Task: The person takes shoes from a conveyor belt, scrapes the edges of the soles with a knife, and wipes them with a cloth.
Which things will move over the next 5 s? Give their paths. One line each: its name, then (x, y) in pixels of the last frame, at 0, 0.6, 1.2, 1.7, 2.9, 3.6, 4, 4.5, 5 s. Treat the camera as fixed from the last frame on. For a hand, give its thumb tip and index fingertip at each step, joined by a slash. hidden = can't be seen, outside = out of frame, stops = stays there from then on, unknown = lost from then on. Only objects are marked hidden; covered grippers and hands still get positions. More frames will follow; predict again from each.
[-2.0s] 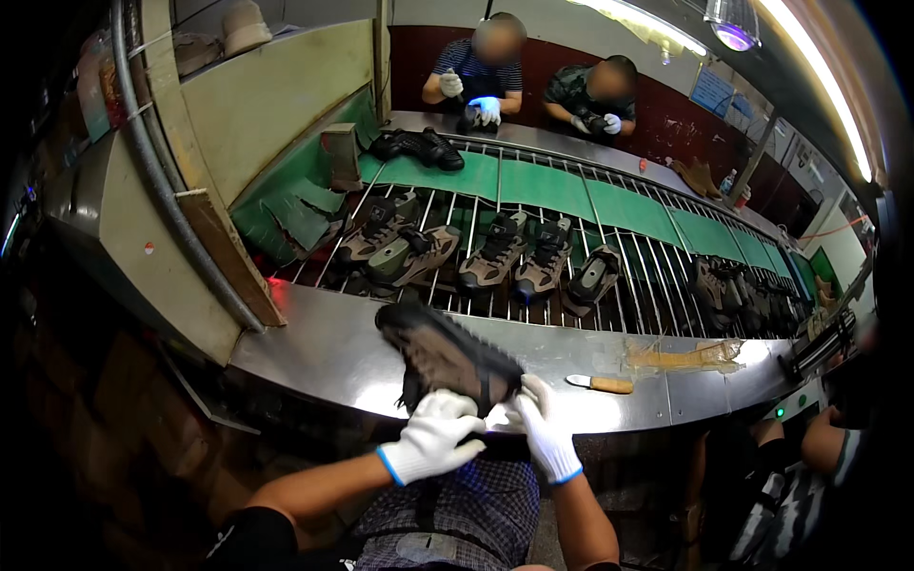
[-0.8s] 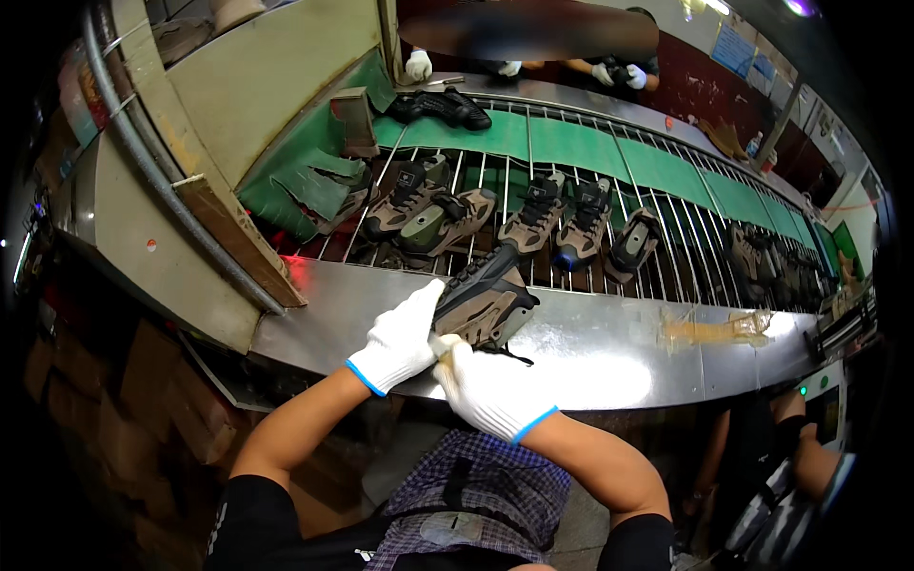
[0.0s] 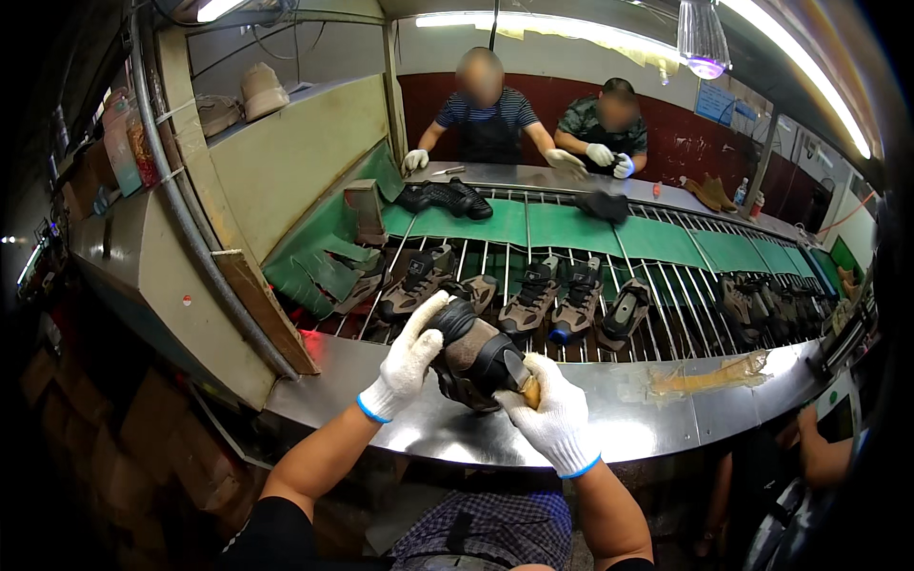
brown and black hiking shoe: (476, 354) (442, 376) (420, 407) (457, 410) (467, 402) (439, 416) (441, 411) (456, 359) (514, 452)
wooden-handled knife: (526, 383) (452, 422) (400, 470) (462, 434) (421, 422) (480, 404) (497, 406) (517, 408) (535, 409)
left hand: (438, 333)/(444, 296) (398, 348)/(395, 317) (380, 378)/(375, 363) (420, 427)/(409, 387) (426, 423)/(422, 386) (386, 435)/(356, 388) (402, 452)/(366, 417) (434, 385)/(406, 335) (517, 503)/(531, 463)
right hand: (497, 396)/(523, 356) (449, 433)/(460, 388) (423, 477)/(415, 429) (462, 456)/(477, 438) (420, 437)/(450, 434) (472, 414)/(499, 409) (478, 398)/(485, 354) (483, 309)/(471, 296) (570, 449)/(583, 424)

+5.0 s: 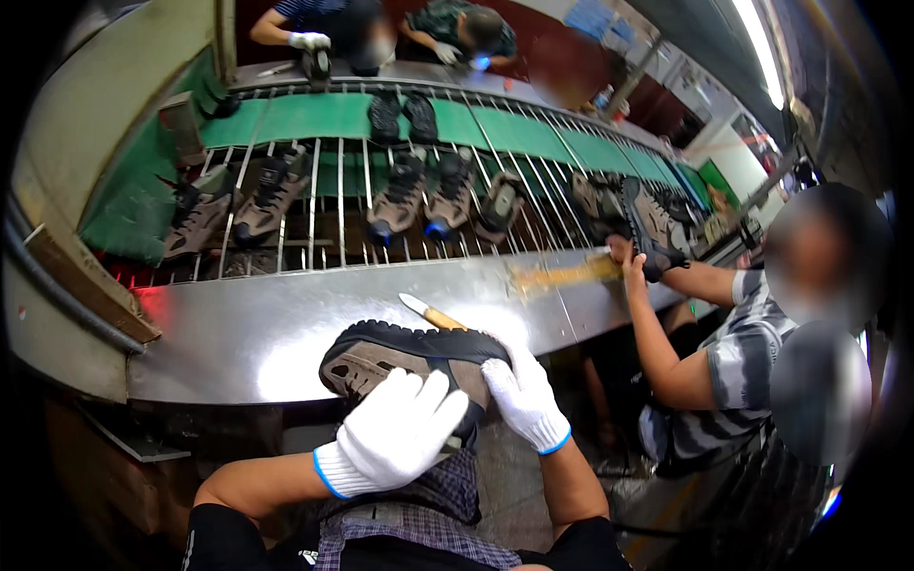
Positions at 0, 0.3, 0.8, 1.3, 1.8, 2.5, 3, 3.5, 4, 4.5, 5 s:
brown and black hiking shoe: (411, 371) (407, 411) (486, 300) (501, 215) (562, 226) stops
black rubber sole: hidden hidden hidden (290, 128) (300, 131) (332, 113) (279, 293) (279, 308) (258, 303) (253, 305) (262, 312)
brown and black hiking shoe: (397, 198) (397, 198) (397, 198) (397, 198) (397, 198) (397, 198) (397, 198) (397, 198) (403, 206) (401, 261) (324, 320)
left hand: (450, 441)/(456, 396) (433, 489)/(453, 467) (322, 405)/(308, 370) (264, 320)/(248, 293) (254, 273)/(245, 254) (247, 273)/(242, 258) (296, 333)/(281, 303) (285, 347)/(277, 324) (285, 350)/(277, 327) (283, 345)/(279, 323) (265, 340)/(256, 313)
right hand: (484, 365)/(488, 334) (464, 442)/(451, 412) (532, 304)/(503, 295) (476, 178)/(490, 159) (329, 153)/(348, 138) (401, 120)/(432, 96) (300, 346)/(303, 322) (344, 323)/(350, 291) (399, 217)/(398, 220) (452, 218)/(457, 202) (335, 288)/(351, 257)

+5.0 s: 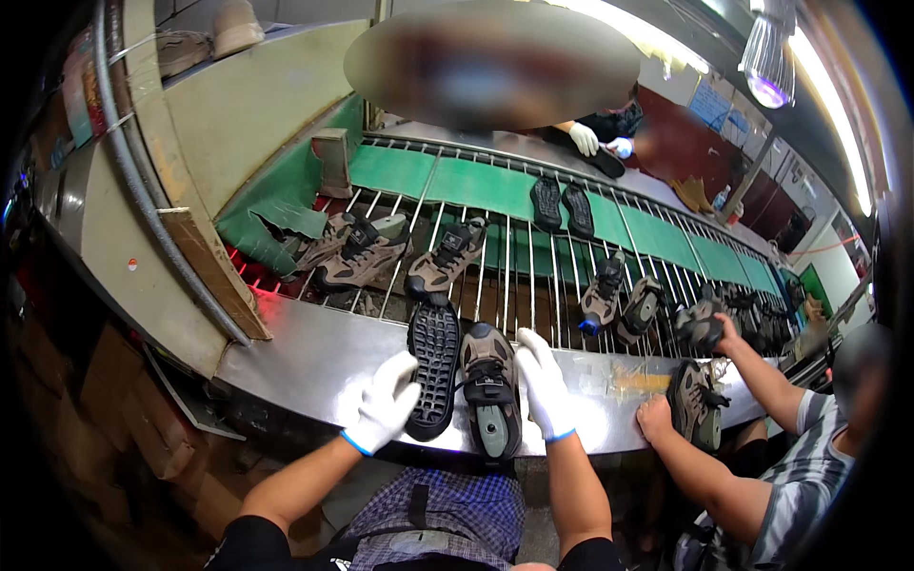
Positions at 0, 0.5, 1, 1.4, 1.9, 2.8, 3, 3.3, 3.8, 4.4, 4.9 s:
black rubber sole: (431, 367) (429, 379) (380, 392) (370, 382) (382, 393) (372, 447) (385, 454) (401, 452) (452, 478) (450, 484) (447, 488)
brown and black hiking shoe: (490, 388) (500, 388) (493, 386) (493, 386) (493, 386) (491, 438) (483, 491) (472, 501) (487, 516) (466, 522) (465, 525)
brown and black hiking shoe: (446, 258) (446, 258) (444, 265) (464, 267) (607, 327) (613, 391) stops
left hand: (416, 391)/(413, 364) (442, 316)/(440, 304) (359, 339)/(364, 332) (364, 341)/(370, 331) (367, 333)/(371, 325) (362, 385)/(362, 390) (395, 414)/(392, 412) (420, 402)/(413, 406) (499, 435)/(491, 442) (501, 447)/(493, 458) (498, 457)/(486, 465)
right hand: (507, 362)/(521, 335) (493, 380)/(494, 363) (486, 267)/(465, 230) (486, 273)/(478, 244) (622, 333)/(636, 303) (487, 421)/(488, 431) (461, 512)/(478, 516) (504, 480)/(475, 482) (517, 505)/(474, 503) (502, 508)/(462, 503) (497, 505)/(458, 502)

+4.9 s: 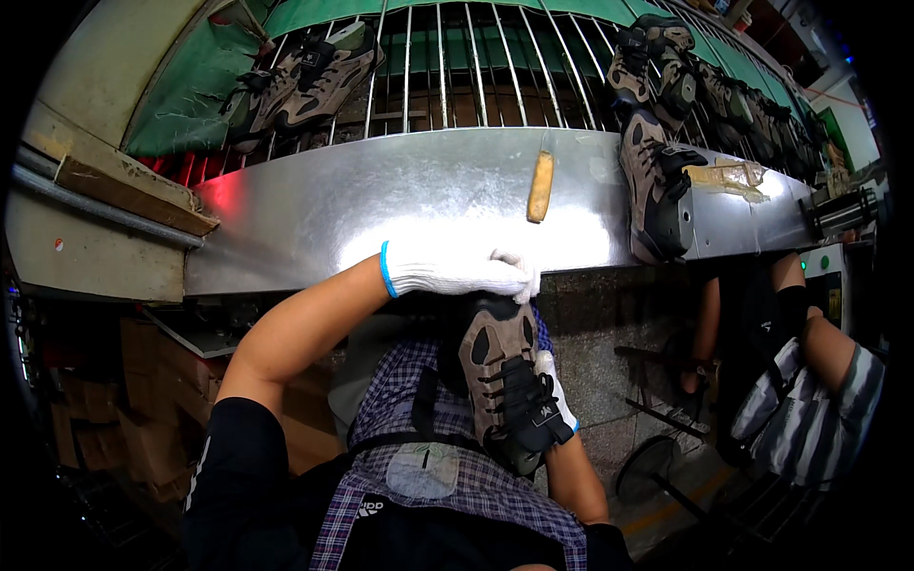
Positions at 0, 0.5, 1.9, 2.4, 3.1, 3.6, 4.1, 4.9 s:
black rubber sole: (454, 357) (456, 356) (443, 352) (482, 352) (525, 349) (533, 329) (454, 336) (439, 312)
brown and black hiking shoe: (507, 383) (503, 385) (486, 396) (543, 386) (551, 400) (556, 387) (407, 366) (409, 359)
left hand: (524, 289)/(511, 303) (517, 294)/(505, 306) (418, 335)/(455, 312) (517, 301)/(548, 290) (502, 366)/(553, 299) (520, 398)/(527, 280) (392, 319)/(417, 249) (393, 309)/(421, 250)
right hand: (539, 351)/(493, 353) (534, 357)/(492, 352) (518, 377)/(479, 361) (574, 378)/(517, 377) (582, 390)/(578, 405) (601, 374)/(549, 383) (461, 442)/(467, 375) (442, 303)/(446, 253)

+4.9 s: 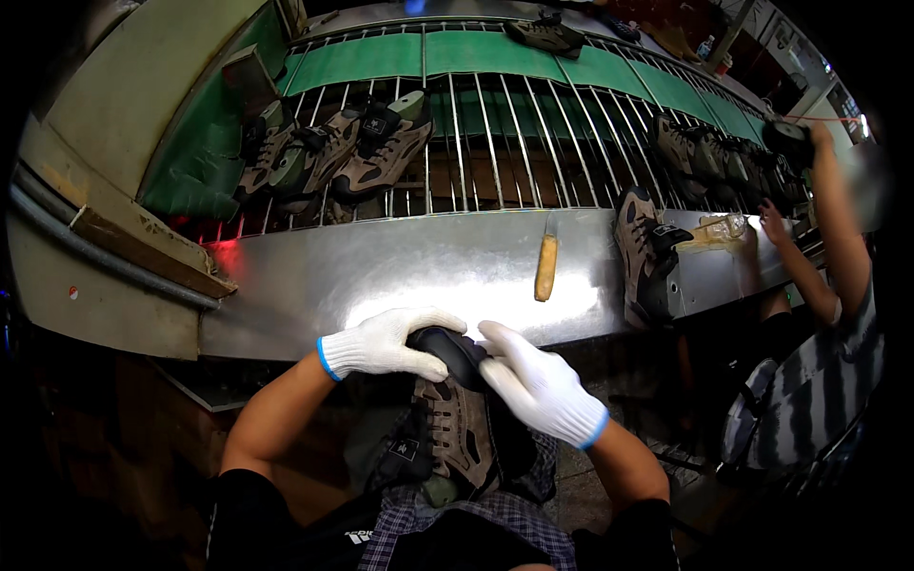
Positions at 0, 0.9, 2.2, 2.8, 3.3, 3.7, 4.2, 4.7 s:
black rubber sole: (478, 378) (486, 392) (465, 410) (530, 415) (517, 444) (520, 449) (479, 459) (480, 448)
brown and black hiking shoe: (454, 417) (455, 433) (451, 464) (488, 423) (450, 426) (488, 417) (469, 401) (474, 405)
left hand: (439, 377)/(459, 325) (476, 328)/(457, 334) (387, 329)/(421, 299) (494, 449)/(491, 384) (438, 409)/(448, 373) (504, 359)/(503, 363) (478, 474)/(456, 446) (483, 464)/(449, 439)
right hand: (483, 372)/(482, 329) (484, 394)/(486, 354) (454, 461)/(478, 334) (571, 378)/(528, 355) (553, 442)/(544, 423) (535, 475)/(527, 423) (478, 488)/(497, 433) (482, 485)/(510, 421)

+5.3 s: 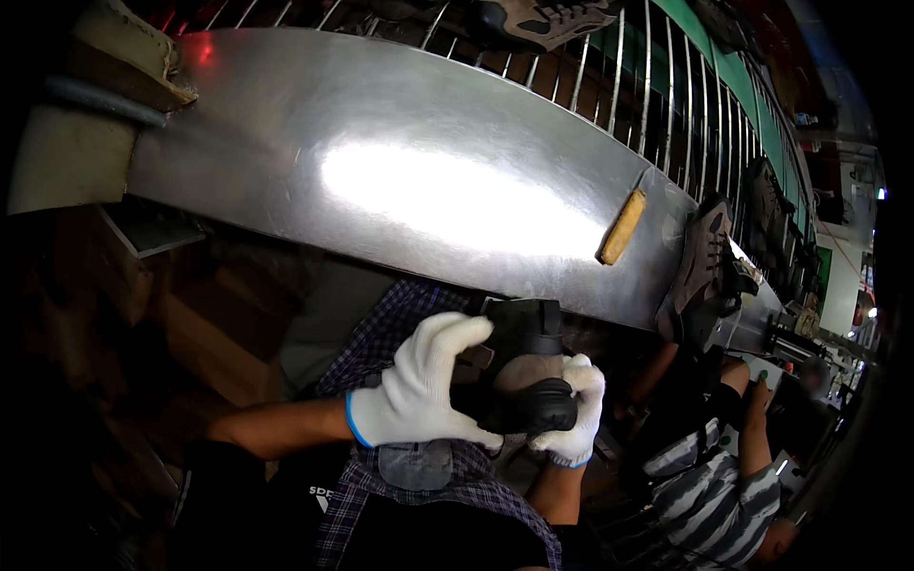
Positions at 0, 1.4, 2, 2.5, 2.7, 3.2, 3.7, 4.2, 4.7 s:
wooden-handled knife: (626, 221) (626, 221) (595, 221) (564, 221) (558, 195) (542, 188) (584, 259) (495, 245) (424, 228)
black rubber sole: (526, 407) (670, 489) (592, 197) (561, 149) (554, 152) (553, 138) (437, 132) (462, 140) (462, 126)
brown and black hiking shoe: (523, 363) (607, 497) (548, 231) (475, 210) (471, 205) (454, 205) (426, 196) (446, 201) (457, 169)
left hand: (491, 441)/(482, 331) (544, 555)/(565, 502) (534, 261)/(624, 148) (523, 225)/(585, 113) (522, 226)/(572, 119) (529, 215)/(559, 147) (496, 149)/(538, 62) (379, 260)/(414, 100) (378, 236)/(396, 107)
right hand: (520, 455)/(558, 382) (625, 446)/(707, 325) (614, 202)/(628, 185) (563, 246)/(546, 224) (558, 215)/(540, 218) (546, 218)/(548, 186) (578, 278)/(569, 255) (497, 284)/(514, 232) (428, 278)/(465, 214)

